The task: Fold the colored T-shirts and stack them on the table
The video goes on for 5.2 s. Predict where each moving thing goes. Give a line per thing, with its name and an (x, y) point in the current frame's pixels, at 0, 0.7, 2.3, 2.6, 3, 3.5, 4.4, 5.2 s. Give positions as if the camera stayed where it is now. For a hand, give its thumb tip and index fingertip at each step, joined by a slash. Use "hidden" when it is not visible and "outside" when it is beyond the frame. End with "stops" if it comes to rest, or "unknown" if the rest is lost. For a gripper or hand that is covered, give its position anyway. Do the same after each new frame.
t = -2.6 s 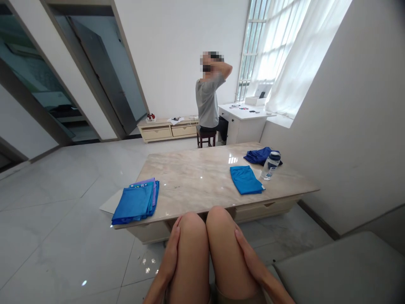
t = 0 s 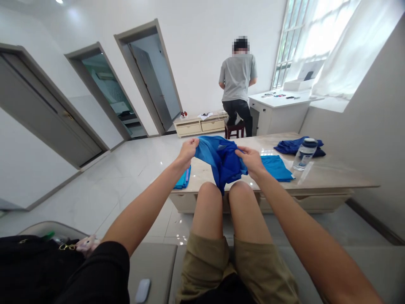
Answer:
blue Yantai marathon T-shirt: (220, 160) (219, 153) (216, 114) (228, 116) (239, 126) (240, 150) (226, 133) (216, 148)
left hand: (202, 137)/(201, 143) (189, 100)/(187, 105) (183, 97)/(180, 91) (196, 128)/(198, 128) (231, 127)/(230, 120) (246, 119)/(241, 121) (204, 103)/(199, 109) (179, 120)/(176, 125)
right hand: (233, 149)/(234, 148) (237, 137)/(242, 127) (258, 90)/(256, 91) (270, 99)/(267, 103) (236, 110)/(241, 111) (241, 141)/(241, 146) (236, 95)/(237, 104) (246, 115)/(252, 119)

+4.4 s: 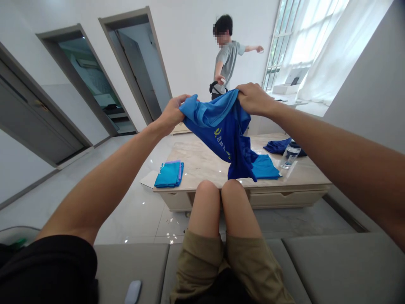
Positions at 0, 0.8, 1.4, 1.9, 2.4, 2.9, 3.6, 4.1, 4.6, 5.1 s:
blue Yantai marathon T-shirt: (223, 131) (211, 146) (209, 121) (211, 160) (212, 160) (216, 164) (216, 161) (217, 160) (218, 168) (218, 168)
left hand: (202, 100)/(196, 106) (174, 116)/(170, 121) (176, 118)/(177, 120) (190, 178)/(197, 171) (191, 178)/(195, 177) (197, 195)/(201, 191) (203, 176)/(201, 181) (197, 171)/(194, 176) (206, 179)/(206, 175) (206, 176)/(203, 170)
right hand: (233, 94)/(234, 103) (241, 114)/(246, 119) (241, 108)/(241, 111) (235, 172)/(233, 167) (235, 167)/(234, 169) (232, 187)/(228, 183) (221, 181)/(218, 180) (241, 176)/(236, 174) (237, 178)/(236, 173) (231, 175)/(232, 168)

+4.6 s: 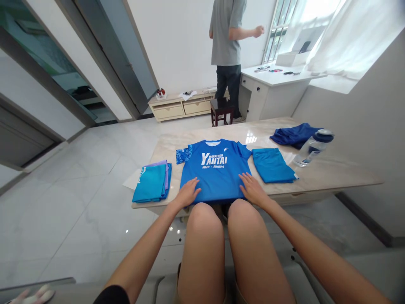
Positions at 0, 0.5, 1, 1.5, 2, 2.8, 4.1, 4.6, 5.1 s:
blue Yantai marathon T-shirt: (215, 171) (214, 169) (213, 174) (215, 182) (215, 179) (206, 182) (208, 184) (209, 184) (215, 181)
left hand: (200, 189)/(200, 181) (200, 181)/(196, 172) (197, 194)/(195, 185) (179, 185)/(182, 183) (180, 169)/(178, 169) (167, 168)/(165, 163) (191, 183)/(190, 175) (192, 182)/(191, 173) (188, 181)/(188, 173)
right hand: (240, 184)/(238, 175) (232, 178)/(232, 168) (233, 190)/(234, 179) (241, 180)/(239, 182) (237, 175)/(238, 177) (246, 162)/(247, 163) (230, 165)/(230, 166) (225, 179)/(225, 170) (232, 171)/(228, 168)

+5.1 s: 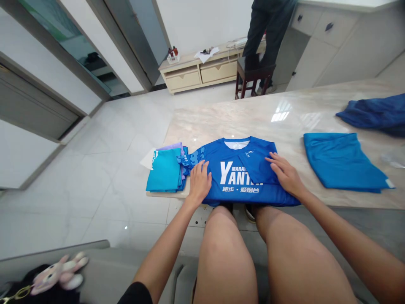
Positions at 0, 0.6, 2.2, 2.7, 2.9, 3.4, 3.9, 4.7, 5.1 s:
blue Yantai marathon T-shirt: (242, 173) (235, 172) (239, 170) (238, 146) (242, 149) (240, 162) (241, 163) stops
left hand: (207, 171)/(207, 162) (183, 164)/(177, 163) (216, 145)/(211, 142) (205, 103)/(207, 101) (207, 120)/(205, 118) (215, 167)/(218, 164) (204, 179)/(206, 181) (177, 265)/(166, 236) (151, 290)/(137, 262)
right hand: (268, 164)/(261, 157) (267, 165)/(260, 160) (260, 141)/(266, 136) unknown

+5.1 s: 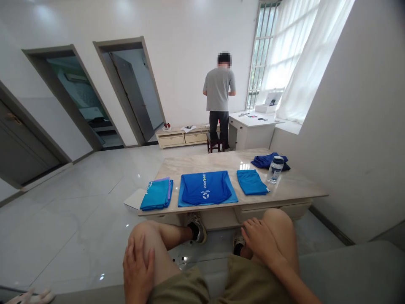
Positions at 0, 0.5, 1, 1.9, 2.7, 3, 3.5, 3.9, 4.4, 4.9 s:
left hand: (149, 249)/(142, 235) (162, 255)/(156, 241) (183, 225)/(188, 222) (202, 192)/(206, 189) (225, 196)/(220, 192) (222, 192)/(222, 192) (220, 197)/(220, 194) (205, 197)/(205, 200) (199, 199)/(196, 205) (191, 196)/(190, 199)
right hand: (246, 228)/(244, 230) (247, 230)/(242, 231) (240, 203)/(237, 206) (227, 174)/(227, 177) (223, 191)/(225, 191) (223, 181)/(226, 189) (222, 173)/(226, 178) (206, 177)/(208, 179) (203, 180)/(203, 180) (215, 179)/(215, 179)

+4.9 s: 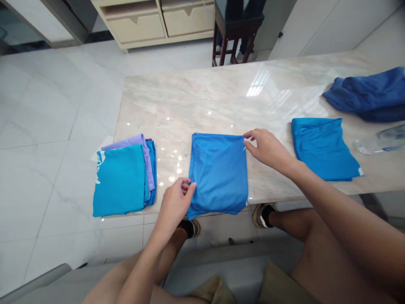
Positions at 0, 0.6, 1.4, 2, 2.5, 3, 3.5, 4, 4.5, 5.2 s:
blue Yantai marathon T-shirt: (219, 173) (218, 174) (217, 174) (218, 169) (220, 162) (219, 158) stops
left hand: (194, 183)/(191, 183) (199, 149)/(194, 146) (194, 134)/(193, 136) (211, 154)/(211, 139) (205, 163)/(201, 158) (220, 205)/(217, 196) (230, 196)/(227, 196) (220, 198)/(224, 200) (218, 198)/(222, 201) (217, 199)/(221, 202)
right hand: (244, 141)/(240, 138) (241, 139)/(238, 138) (242, 136)/(240, 139) (226, 155)/(222, 139) (227, 164)/(220, 144) (233, 209)/(231, 199) (237, 200)/(234, 194) (232, 202)/(234, 200) (229, 201)/(230, 200) (233, 200)/(234, 201)

